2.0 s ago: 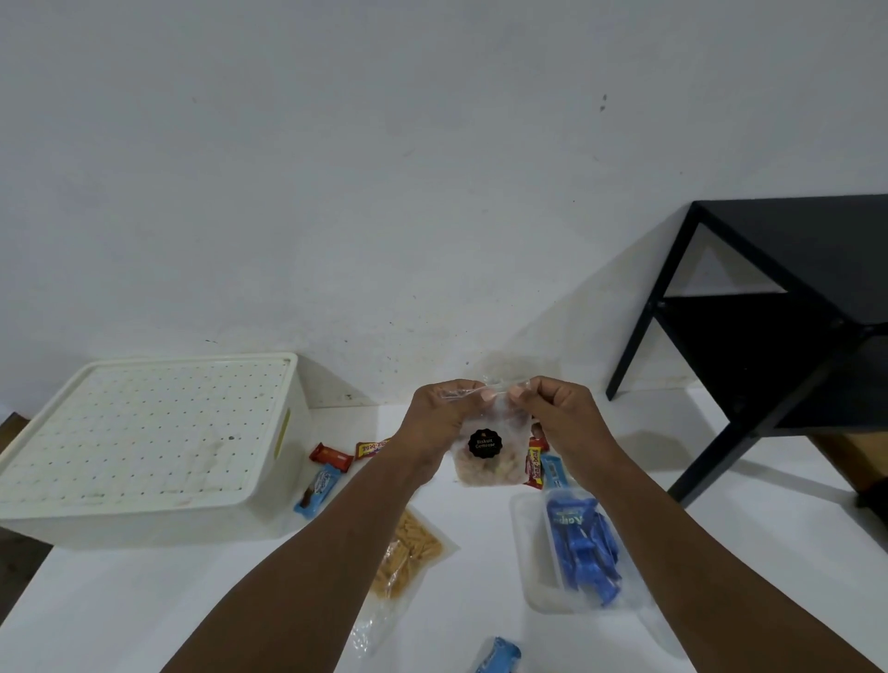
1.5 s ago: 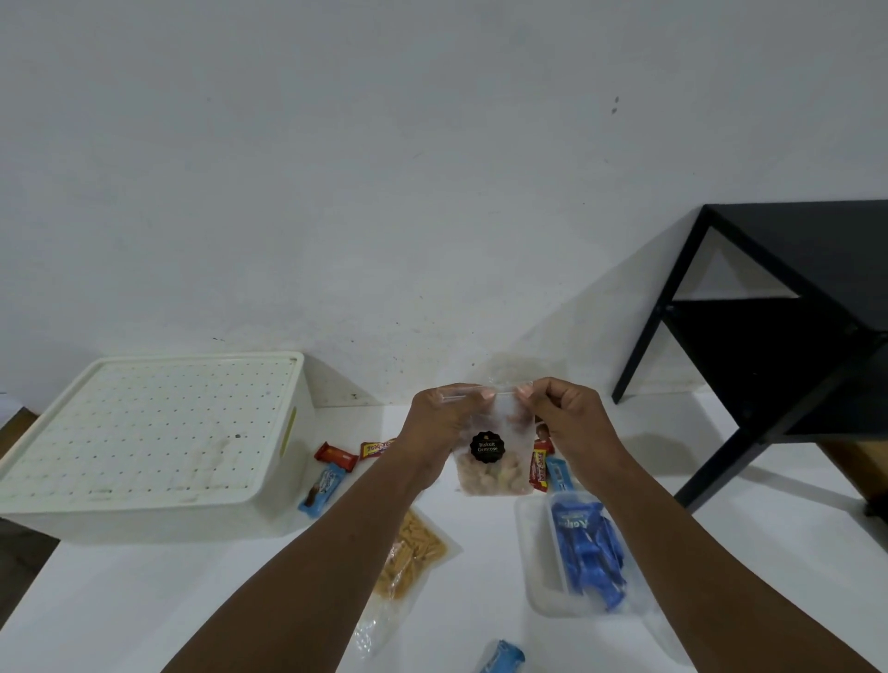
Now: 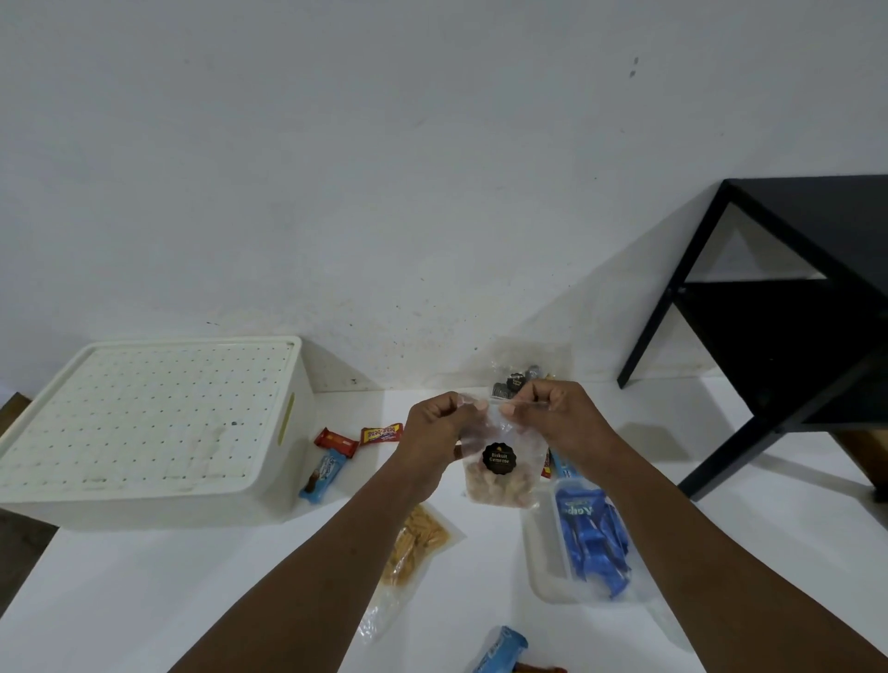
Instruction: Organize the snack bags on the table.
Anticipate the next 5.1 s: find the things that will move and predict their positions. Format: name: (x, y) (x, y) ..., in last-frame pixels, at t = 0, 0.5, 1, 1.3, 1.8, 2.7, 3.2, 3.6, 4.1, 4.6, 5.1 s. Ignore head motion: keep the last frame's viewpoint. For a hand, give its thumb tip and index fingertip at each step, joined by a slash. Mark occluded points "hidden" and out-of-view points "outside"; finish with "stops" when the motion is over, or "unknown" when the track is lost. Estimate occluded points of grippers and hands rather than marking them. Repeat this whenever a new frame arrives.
clear bag of pale pink snacks: (501, 458) (496, 462) (503, 448) (520, 418) (569, 380) (576, 400) (576, 400) (576, 400) (576, 400) (576, 400) hidden
clear bag of orange crackers: (408, 552) (408, 552) (408, 552) (408, 552) (408, 552) (408, 552) (396, 545) (414, 532) (454, 451) (499, 450) (507, 442)
left hand: (485, 407)/(484, 419) (488, 407)/(488, 415) (505, 405)/(499, 409) (518, 382)/(515, 386) (553, 354)/(549, 355) (488, 419)/(491, 414) (359, 588)/(332, 560) (362, 559)/(371, 545) (430, 407)/(429, 429) (481, 394)/(478, 398) (483, 401)/(484, 410)
right hand: (504, 405)/(513, 417) (514, 409)/(525, 424) (532, 406)/(531, 419) (544, 381)/(551, 389) (588, 348)/(591, 355) (533, 410)/(530, 411) (426, 560)/(436, 534) (425, 533)/(432, 525) (473, 436)/(476, 439) (533, 388)/(539, 394) (553, 384)/(553, 401)

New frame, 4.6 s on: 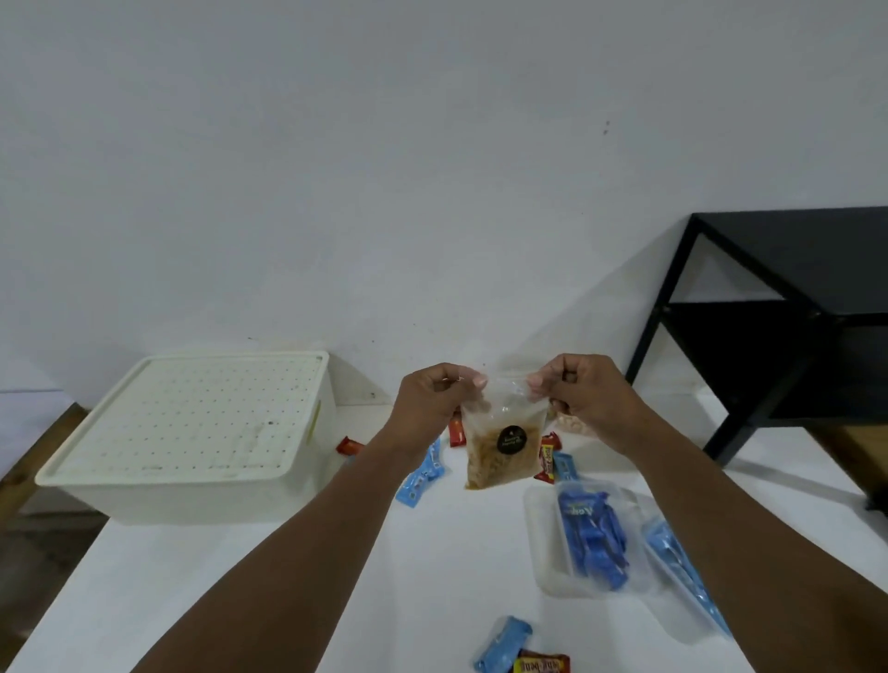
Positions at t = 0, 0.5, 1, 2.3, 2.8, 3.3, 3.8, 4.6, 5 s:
clear bag of orange crackers: (502, 437) (509, 431) (503, 442) (513, 452) (506, 445) (531, 444) (522, 424) (519, 465) (539, 442)
left hand: (485, 382)/(483, 386) (487, 388)/(488, 399) (499, 395)/(494, 405) (507, 399)/(510, 414) (510, 394)/(522, 409) (512, 417)/(513, 396) (508, 443)/(509, 413) (495, 437)/(504, 439) (511, 417)/(511, 416)
right hand: (528, 379)/(534, 384) (546, 376)/(545, 389) (509, 389)/(519, 402) (531, 380)/(524, 386) (531, 385)/(527, 367) (538, 388)/(529, 362) (539, 391)/(530, 363) (538, 438)/(543, 412) (558, 427)/(555, 430)

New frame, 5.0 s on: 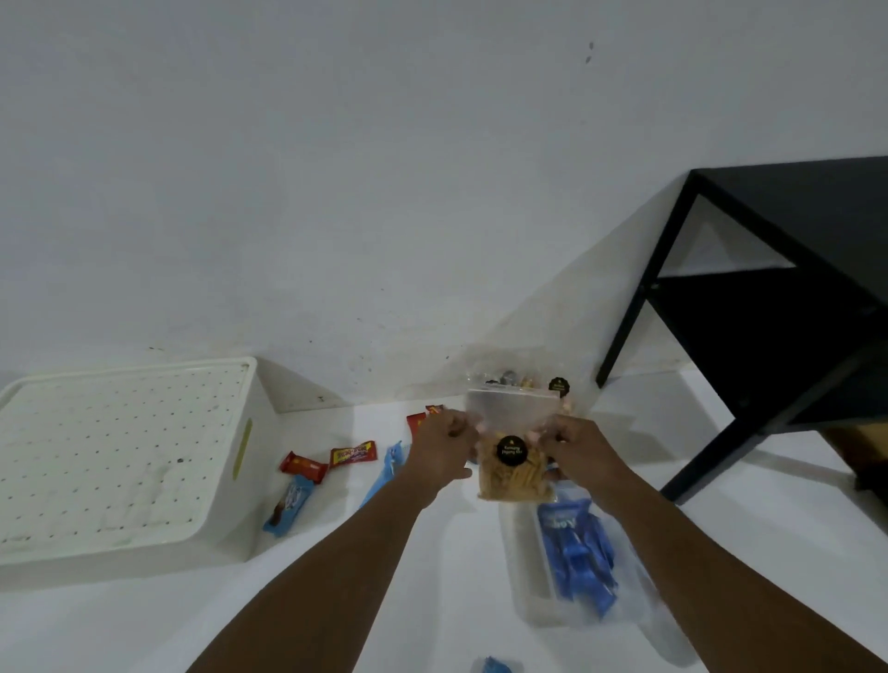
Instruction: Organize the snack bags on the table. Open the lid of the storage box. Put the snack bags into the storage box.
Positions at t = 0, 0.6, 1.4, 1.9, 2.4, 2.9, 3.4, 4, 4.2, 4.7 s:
clear bag of orange crackers: (513, 448) (536, 401) (544, 414) stops
white perforated box lid: (97, 455) (97, 455) (97, 455) (97, 455) (173, 439) (183, 418) (256, 617) outside stops
left hand: (480, 432)/(480, 429) (515, 380)/(499, 364) (306, 486)/(278, 458) outside outside outside outside outside (234, 646)/(238, 617) (489, 424)/(482, 409)
right hand: (535, 439)/(532, 443) (549, 382)/(557, 370) (384, 433)/(399, 419) (179, 503)/(225, 474) (194, 477)/(235, 452) (171, 501)/(174, 453) outside outside (377, 587)/(397, 563) (558, 429)/(575, 425)

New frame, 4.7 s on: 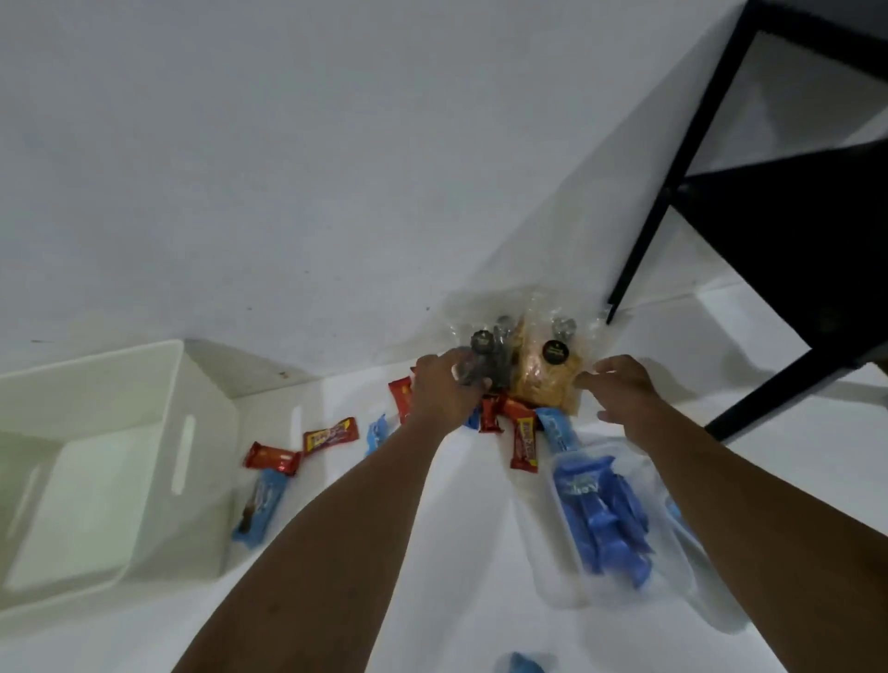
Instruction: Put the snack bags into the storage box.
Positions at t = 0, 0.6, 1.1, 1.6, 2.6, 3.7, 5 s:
clear bag of pale pink snacks: (569, 330) (569, 330) (569, 330) (569, 330) (569, 330) (515, 335) (178, 438)
clear bag of orange crackers: (548, 364) (531, 360) (312, 287) (63, 424) (172, 395) stops
clear bag of dark snacks: (486, 354) (486, 354) (222, 303) outside (121, 427) stops
clear bag of yellow nuts: hidden hidden (513, 332) (513, 332) (513, 332) (459, 340) (132, 466)
left hand: (487, 384)/(477, 366) (476, 362)/(477, 353) (195, 331)/(194, 319) outside (239, 421)/(255, 395) (444, 354)/(456, 335) (75, 495)/(99, 469)
right hand: (570, 380)/(589, 372) (539, 365)/(551, 350) (317, 305)/(308, 246) (58, 442)/(31, 390) (335, 368)/(317, 363) (525, 337)/(522, 319) (158, 439)/(179, 427)

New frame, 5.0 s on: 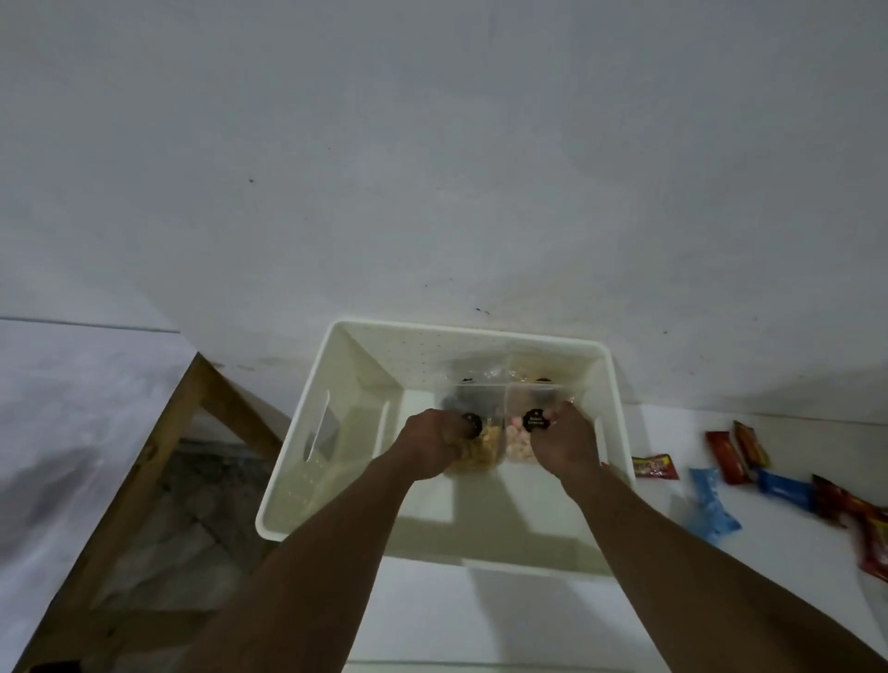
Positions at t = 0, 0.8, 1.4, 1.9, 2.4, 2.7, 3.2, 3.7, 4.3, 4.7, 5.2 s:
clear tub of dark blue packets: outside outside outside outside outside (840, 518) (468, 427) (380, 435) (370, 431) stops
clear tub of light blue packets: outside outside outside outside outside (732, 531) (467, 474) (383, 486) (392, 485) stops
left hand: (454, 455)/(465, 435) outside outside outside outside outside (442, 482)/(450, 445) (360, 477)/(362, 447) (433, 458)/(431, 417) (803, 608)/(801, 555) outside
right hand: (532, 427)/(540, 419) outside outside outside outside outside (497, 468)/(520, 471) (385, 479)/(396, 471) (502, 468)/(498, 474) outside outside

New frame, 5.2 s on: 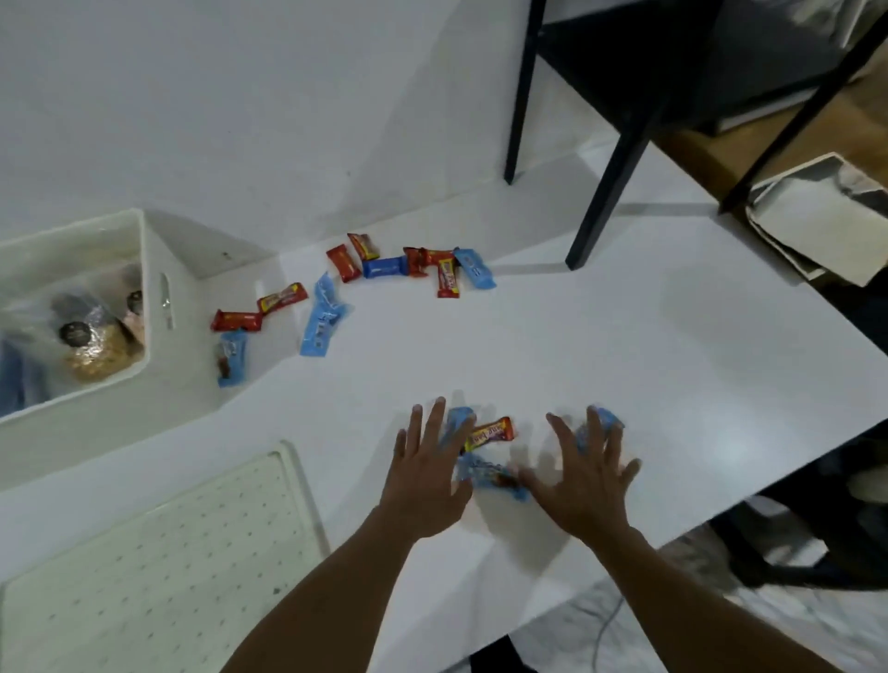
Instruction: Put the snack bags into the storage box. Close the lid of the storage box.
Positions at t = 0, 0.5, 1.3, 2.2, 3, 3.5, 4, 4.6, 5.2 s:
handful of light blue and red-yellow snack bars: (480, 447) (400, 390) (352, 360) (59, 341) (94, 383) stops
handful of blue and red wrapped snacks: (599, 425) (521, 344) (407, 325) (84, 329) (127, 368) stops
handful of red, yellow and light blue snack bars: (241, 325) (241, 325) (241, 325) (241, 325) (241, 325) (285, 317) (271, 275) outside hidden
handful of red and dark blue snack bars: (373, 262) (373, 262) (373, 262) (373, 262) (373, 262) (356, 287) (338, 256) (55, 313) hidden
left hand: (474, 476)/(470, 412) (416, 409)/(405, 374) (362, 371)/(347, 360) (34, 357)/(14, 351) (273, 312)/(260, 291) (301, 321)/(291, 307) (272, 280)/(272, 270) outside outside
right hand: (516, 467)/(551, 420) (490, 383)/(504, 346) (399, 333)/(412, 319) (23, 361)/(59, 344) (317, 305)/(326, 242) (345, 294)/(348, 281) (332, 263)/(330, 244) (6, 328)/(15, 295) (134, 474)/(123, 466)

